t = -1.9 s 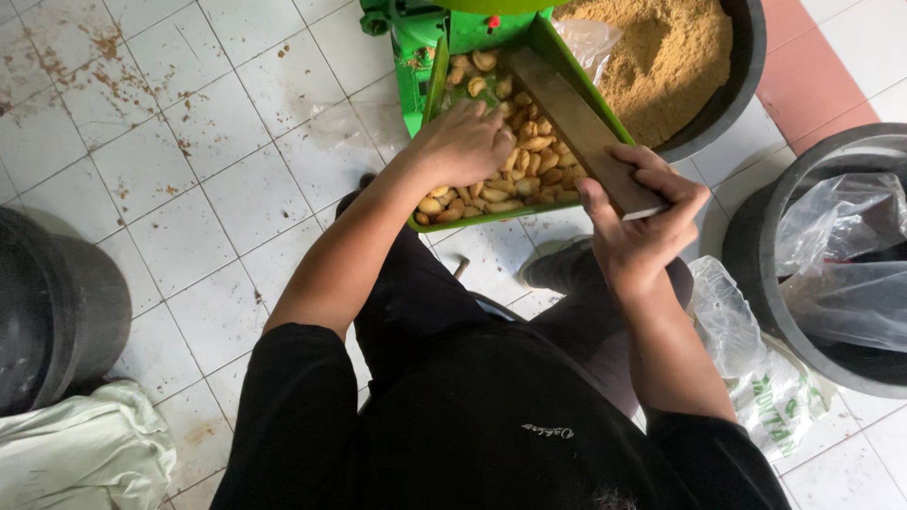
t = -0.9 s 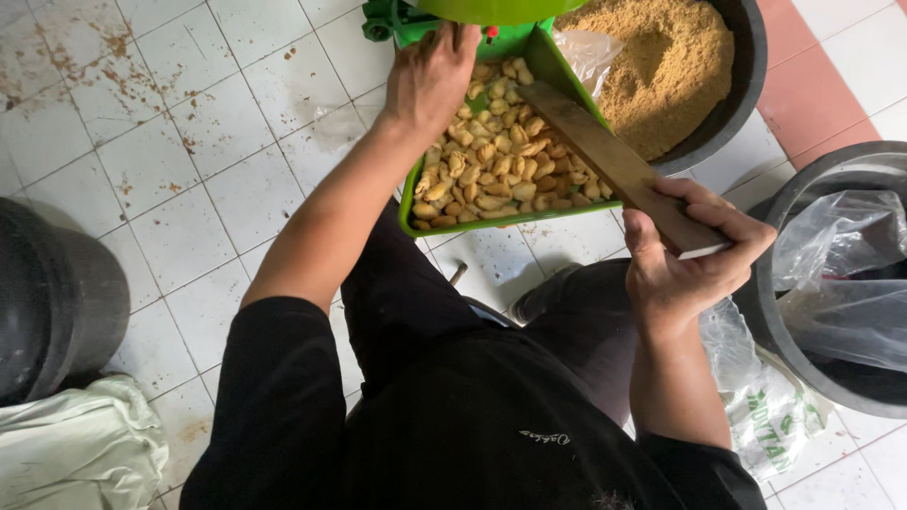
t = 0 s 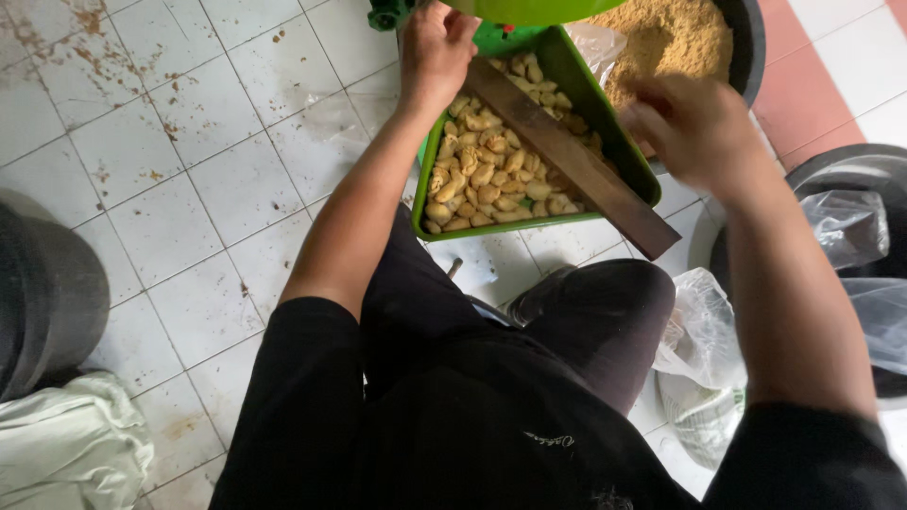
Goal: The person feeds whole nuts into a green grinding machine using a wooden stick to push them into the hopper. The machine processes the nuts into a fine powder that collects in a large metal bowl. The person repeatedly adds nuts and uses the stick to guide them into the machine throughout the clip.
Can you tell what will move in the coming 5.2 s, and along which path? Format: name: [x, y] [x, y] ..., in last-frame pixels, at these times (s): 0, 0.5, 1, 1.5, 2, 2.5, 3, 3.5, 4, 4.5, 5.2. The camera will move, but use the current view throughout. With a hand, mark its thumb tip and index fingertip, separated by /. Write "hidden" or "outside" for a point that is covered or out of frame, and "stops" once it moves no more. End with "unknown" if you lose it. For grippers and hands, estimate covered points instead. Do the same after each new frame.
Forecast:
flat wooden stick: [570, 156] [570, 156] [570, 156] [570, 156] [570, 156] [570, 156] [599, 162] [596, 138] [570, 125] [552, 126] [632, 146]
pile of whole nuts: [499, 160] [499, 160] [499, 160] [499, 160] [499, 160] [499, 160] [524, 169] [540, 155] [538, 147] stops
left hand: [476, 14]/[471, 27] [463, 16]/[466, 11] [462, 22]/[464, 5] [470, 13]/[463, 11] [471, 16]/[464, 9] [481, 20]/[476, 25] [517, 136]/[492, 93] [524, 146]/[496, 124] [523, 145]/[496, 123] [528, 145]/[500, 110] [520, 138]/[493, 116]
right hand: [641, 120]/[645, 111] [565, 23]/[556, 10] [487, 44]/[490, 30] [516, 24]/[518, 30] [513, 28]/[520, 30] [531, 91]/[544, 94] [638, 237]/[627, 195] [621, 198]/[619, 160] [596, 191]/[590, 164] [570, 179]/[577, 163] [662, 182]/[672, 162]

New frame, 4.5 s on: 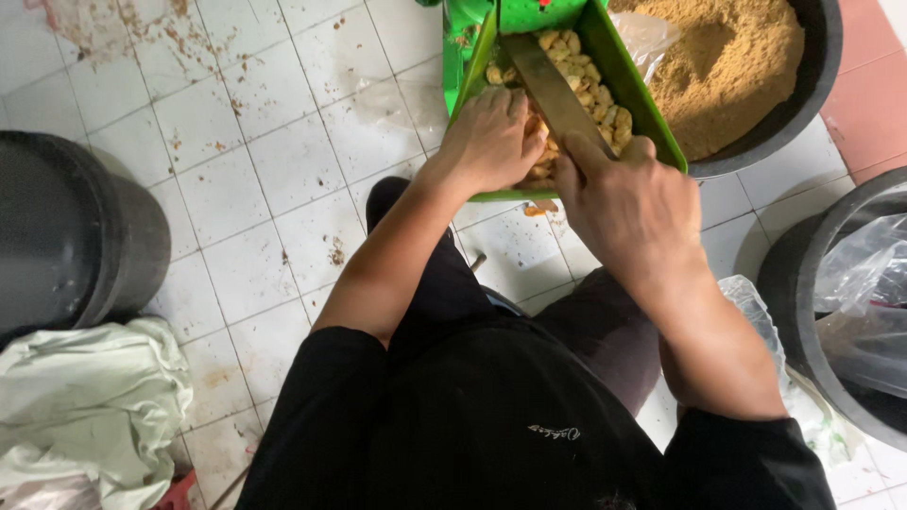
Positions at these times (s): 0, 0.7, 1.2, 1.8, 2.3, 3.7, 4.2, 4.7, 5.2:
flat wooden stick: [560, 106] [613, 137] [622, 148] [623, 99] [631, 125] [650, 133] [630, 111] [639, 141] [658, 131]
left hand: [543, 128]/[519, 91] [536, 121]/[513, 97] [507, 71]/[512, 59] [493, 77]/[522, 42] [504, 69]/[519, 55] [490, 92]/[531, 72] [543, 104]/[533, 74] [544, 110]/[535, 75] [544, 114]/[533, 76]
right hand: [570, 162]/[580, 147] [656, 168]/[673, 149] [658, 178]/[668, 164] [648, 133]/[662, 136] [636, 170]/[648, 143] [667, 191]/[674, 162] [641, 185]/[648, 157] [658, 210]/[670, 188] [694, 192]/[712, 177]

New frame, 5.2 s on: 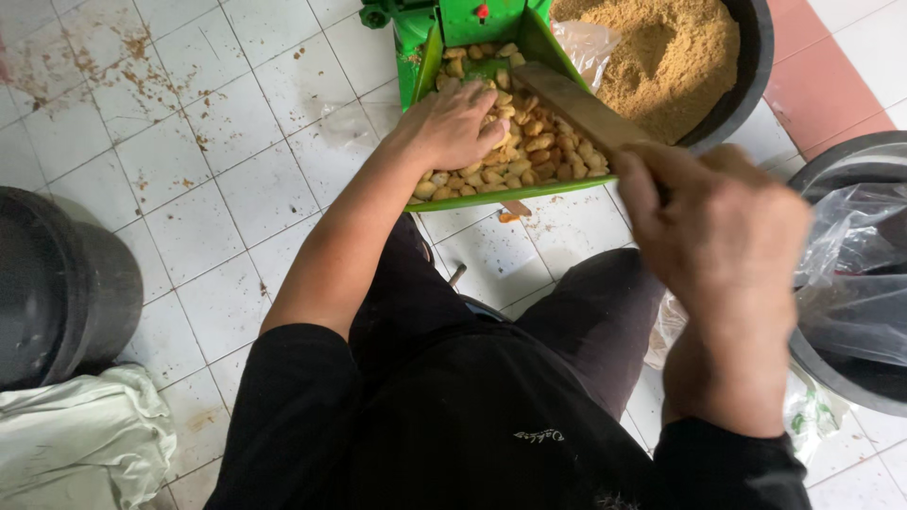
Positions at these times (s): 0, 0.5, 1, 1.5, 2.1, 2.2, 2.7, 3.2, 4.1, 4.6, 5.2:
flat wooden stick: [595, 120] [610, 119] [557, 111] [609, 139] [612, 93] [600, 109] [556, 100] [551, 111] [554, 119] [536, 95] [559, 112]
left hand: [502, 123]/[490, 89] [504, 125]/[489, 89] [501, 122]/[489, 81] [497, 107]/[487, 75] [482, 107]/[463, 112] [488, 108]/[481, 107] [493, 113]/[483, 112] [500, 114]/[489, 110] [501, 116]/[491, 102] [499, 114]/[489, 105] [496, 118]/[486, 115]
right hand: [642, 177]/[658, 163] [633, 152]/[655, 129] [581, 185]/[594, 160] [652, 186]/[668, 178] [636, 165]/[648, 157] [623, 168]/[636, 161] [566, 147]/[578, 143] [563, 158]/[567, 143] [575, 173]/[582, 162] [557, 153]/[561, 134] [603, 184]/[609, 172]

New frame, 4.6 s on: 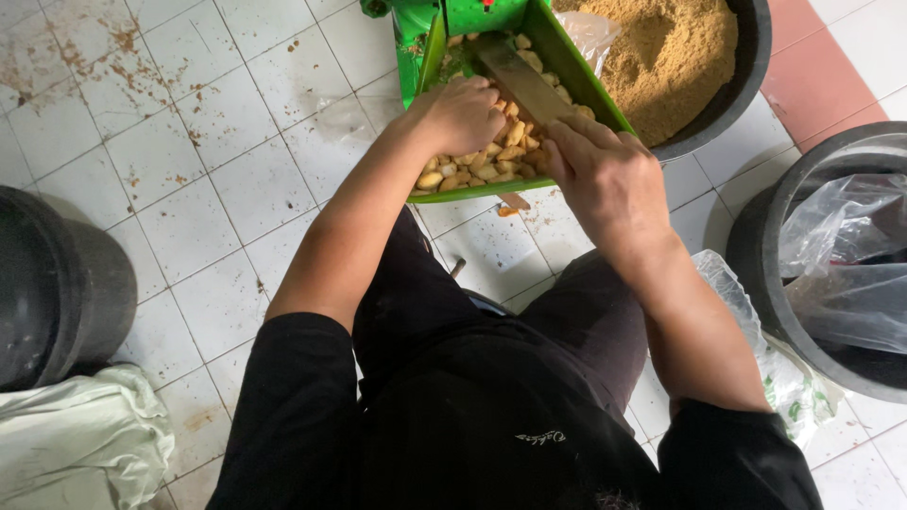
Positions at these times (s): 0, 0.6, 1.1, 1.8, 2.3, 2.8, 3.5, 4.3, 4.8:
flat wooden stick: [531, 92] [554, 109] [580, 108] [557, 101] [554, 105] [614, 135] [701, 155] [543, 89] [535, 89]
pile of whole nuts: [505, 142] [507, 142] [514, 138] [509, 142] [504, 143] [513, 140] [496, 138] [484, 151] [490, 155]
left hand: [495, 112]/[486, 103] [492, 117]/[482, 113] [491, 122]/[481, 118] [492, 119]/[486, 107] [495, 115]/[489, 91] [492, 120]/[486, 99] [506, 73]/[508, 62] [492, 124]/[493, 107] [500, 127]/[503, 103]
right hand: [553, 151]/[557, 131] [600, 181]/[605, 169] [611, 149]/[620, 136] [586, 161]/[591, 150] [571, 171]/[572, 148] [675, 208]/[677, 200] [821, 304]/[803, 280] [560, 150]/[564, 123] [568, 160]/[570, 127]

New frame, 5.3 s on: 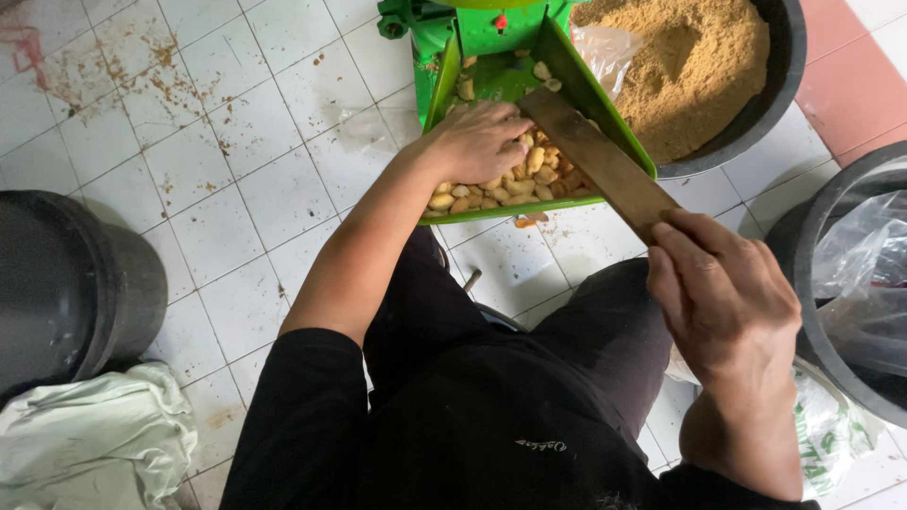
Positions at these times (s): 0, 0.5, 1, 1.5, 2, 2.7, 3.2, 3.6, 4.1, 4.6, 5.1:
flat wooden stick: [607, 170] [587, 116] [617, 125] [590, 121] [577, 117] [579, 131] [571, 110] [577, 135] [543, 121] [540, 119] [536, 124]
pile of whole nuts: [513, 173] [526, 166] [530, 166] [525, 167] [521, 169] [524, 171] stops
left hand: [525, 148]/[528, 117] [519, 146]/[524, 117] [520, 146]/[524, 119] [518, 146]/[524, 117] [519, 150]/[525, 120] [522, 153]/[525, 120] [522, 154]/[528, 123] [526, 166]/[527, 125] [528, 166]/[540, 118] stops
right hand: [654, 242]/[666, 227] [623, 193]/[634, 178] [691, 203]/[690, 195] [624, 192]/[634, 182] [593, 186]/[602, 164] [617, 193]/[625, 173] [591, 181]/[596, 147] [637, 205]/[639, 173] [558, 168]/[555, 143] [569, 184]/[568, 155] [564, 185]/[567, 153]

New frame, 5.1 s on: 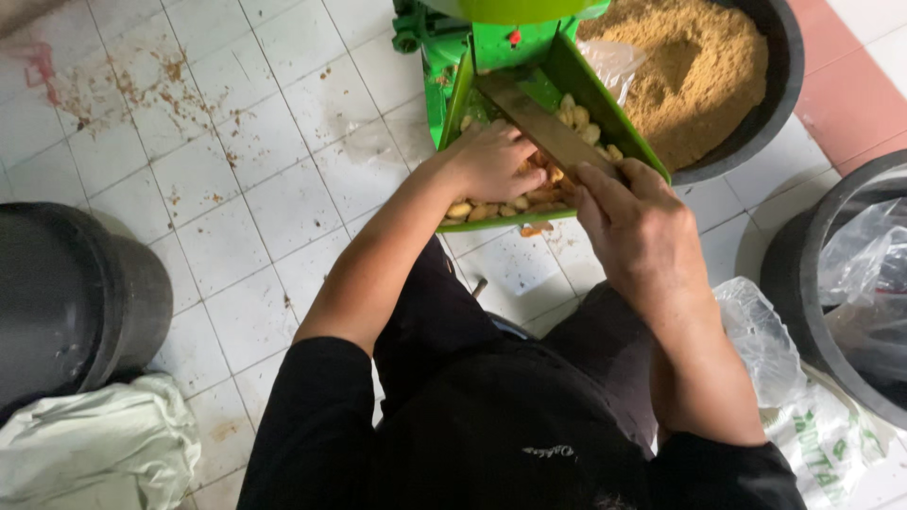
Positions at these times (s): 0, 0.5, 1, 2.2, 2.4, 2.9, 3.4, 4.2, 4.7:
flat wooden stick: [550, 135] [622, 150] [592, 125] [666, 194] [654, 195] [602, 148] [587, 148] [575, 150] [572, 137]
left hand: [543, 176]/[543, 134] [543, 179]/[543, 132] [544, 179]/[542, 133] [525, 141]/[541, 112] [523, 151]/[532, 120] [531, 153]/[529, 118] [535, 155]/[532, 120] [540, 160]/[536, 118] [537, 163]/[529, 124]
right hand: [577, 194]/[581, 163] [677, 232]/[684, 205] [630, 192]/[635, 167] [727, 274]/[747, 247] [668, 285]/[728, 246] [614, 211]/[671, 201] [603, 207]/[644, 201] [595, 184]/[641, 179] [604, 174]/[633, 176]

